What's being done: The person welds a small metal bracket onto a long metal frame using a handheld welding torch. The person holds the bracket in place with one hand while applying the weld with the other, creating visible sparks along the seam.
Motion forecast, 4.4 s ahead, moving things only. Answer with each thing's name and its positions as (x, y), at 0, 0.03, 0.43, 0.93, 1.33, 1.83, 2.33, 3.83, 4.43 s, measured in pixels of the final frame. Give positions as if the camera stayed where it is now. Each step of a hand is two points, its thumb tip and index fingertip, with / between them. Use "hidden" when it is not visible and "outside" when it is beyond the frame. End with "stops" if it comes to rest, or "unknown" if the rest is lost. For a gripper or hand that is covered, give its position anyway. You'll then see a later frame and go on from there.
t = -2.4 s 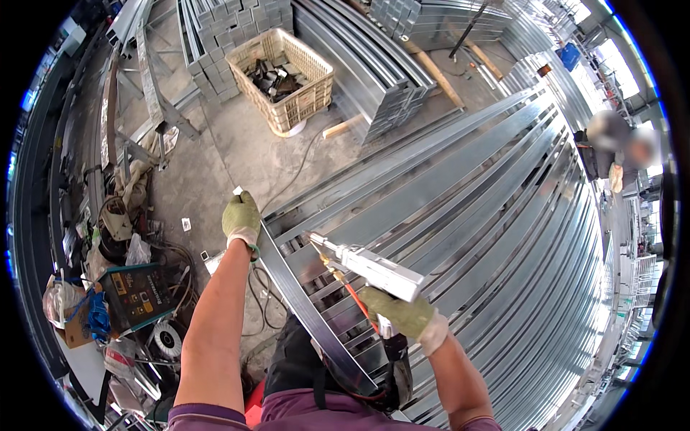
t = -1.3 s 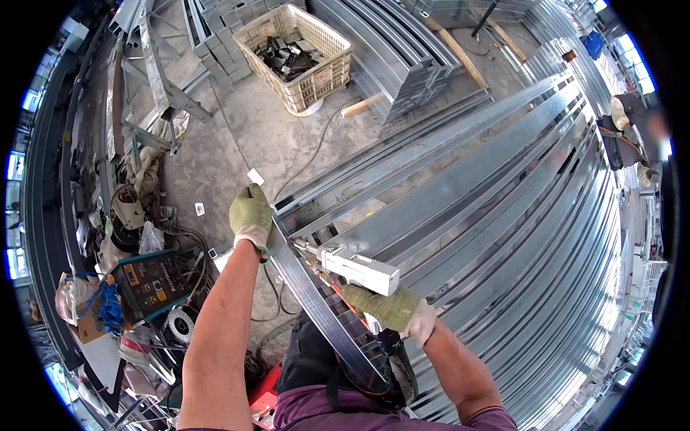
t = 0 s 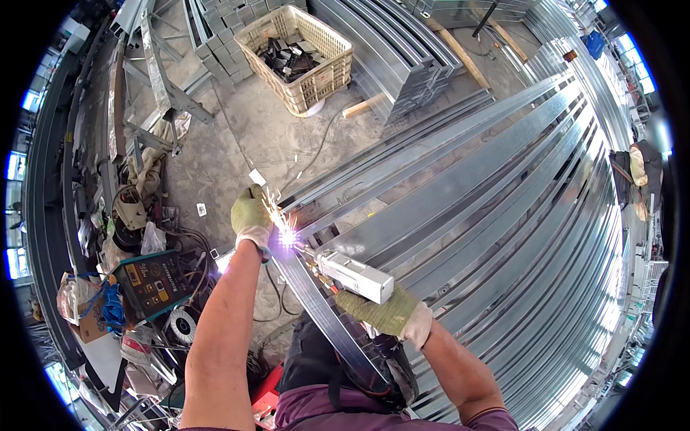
white handheld laser welding gun: (351, 275) (352, 275) (352, 276) (354, 279) (358, 281) (370, 278) (356, 274) (363, 281) (358, 285)
right hand: (342, 304)/(337, 287) (342, 305)/(337, 288) (342, 307)/(338, 289) (343, 308)/(341, 292) (346, 306)/(341, 285) (360, 305)/(356, 285) (345, 300)/(341, 284) (348, 304)/(347, 283) (349, 312)/(346, 294)

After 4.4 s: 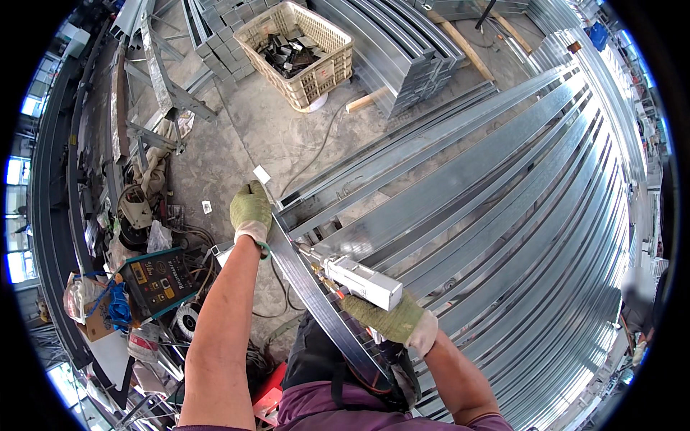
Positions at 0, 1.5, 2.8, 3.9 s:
white handheld laser welding gun: (359, 280) (366, 290) (367, 294) (370, 297)
right hand: (349, 308)/(347, 290) (356, 317)/(349, 295) (359, 323)/(354, 304) (364, 324)/(356, 305)

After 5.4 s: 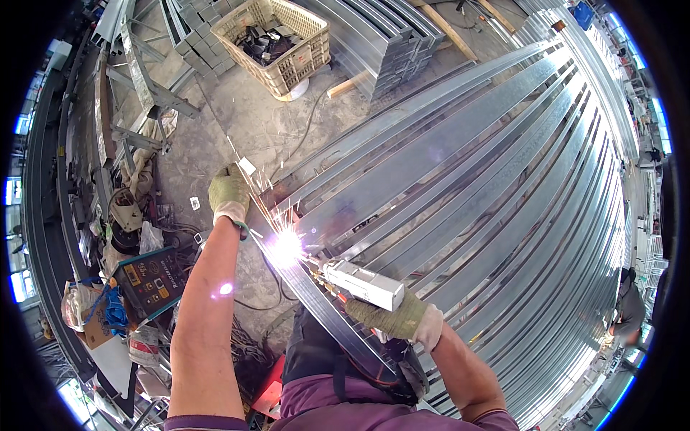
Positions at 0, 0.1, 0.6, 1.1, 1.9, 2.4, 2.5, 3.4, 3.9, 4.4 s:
white handheld laser welding gun: (359, 283) (358, 284) (361, 286) (362, 289) (366, 292) (367, 294) (367, 294) (372, 300) (398, 305) (380, 311)
right hand: (359, 309)/(345, 286) (358, 310)/(346, 292) (354, 314)/(352, 296) (361, 318)/(354, 302) (373, 320)/(357, 297) (377, 316)/(361, 298) (376, 317)/(360, 297) (364, 325)/(360, 306) (388, 334)/(385, 318) (376, 338)/(369, 315)

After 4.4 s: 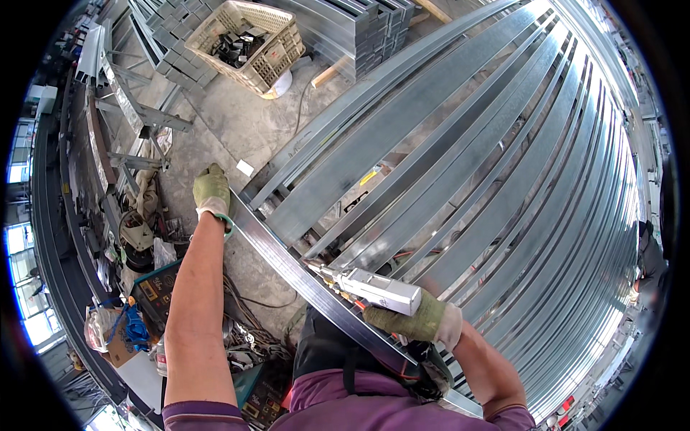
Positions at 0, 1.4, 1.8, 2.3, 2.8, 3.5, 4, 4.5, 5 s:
white handheld laser welding gun: (374, 290) (371, 292) (372, 294) (376, 295) (387, 303) (428, 319) (395, 306) (388, 299) (386, 303)
left hand: (214, 165)/(220, 174) (215, 163)/(220, 172) (214, 163)/(218, 173) (215, 163)/(219, 173) (214, 164)/(222, 171) (223, 188)/(216, 191) (229, 207)/(232, 209) stops
right hand: (370, 319)/(365, 296) (373, 320)/(364, 297) (374, 321)/(367, 301) (380, 322)/(370, 305) (380, 331)/(380, 311) (416, 353)/(416, 318) (392, 335)/(388, 315) (384, 328)/(376, 305) (384, 329)/(374, 310)

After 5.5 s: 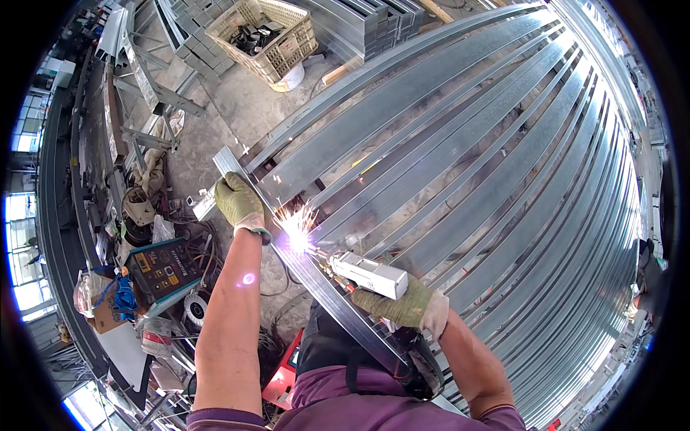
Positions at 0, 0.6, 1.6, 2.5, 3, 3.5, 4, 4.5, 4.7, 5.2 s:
white handheld laser welding gun: (364, 275) (367, 277) (373, 281) (376, 286) (378, 288) (380, 290) (382, 293) (384, 295) stops
right hand: (358, 299)/(355, 281) (360, 303)/(356, 283) (364, 308)/(358, 286) (367, 311)/(365, 293) (378, 309)/(368, 291) (378, 312)/(371, 293) (379, 315)/(373, 297) (377, 320)/(372, 298) (377, 324)/(374, 305) (377, 324)/(376, 306)

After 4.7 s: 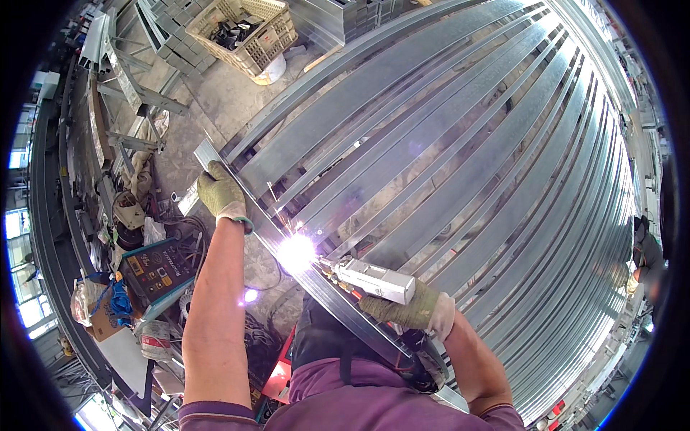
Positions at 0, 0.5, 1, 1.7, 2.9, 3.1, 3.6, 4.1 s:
white handheld laser welding gun: (372, 280) (374, 283) (375, 285) (388, 298) (385, 300) stops
right hand: (366, 310)/(363, 291) (366, 310)/(365, 292) (369, 313)/(370, 293) (386, 324)/(379, 302) (382, 325)/(376, 299) (381, 327)/(376, 300) (383, 329)/(379, 308) (383, 330)/(377, 308)

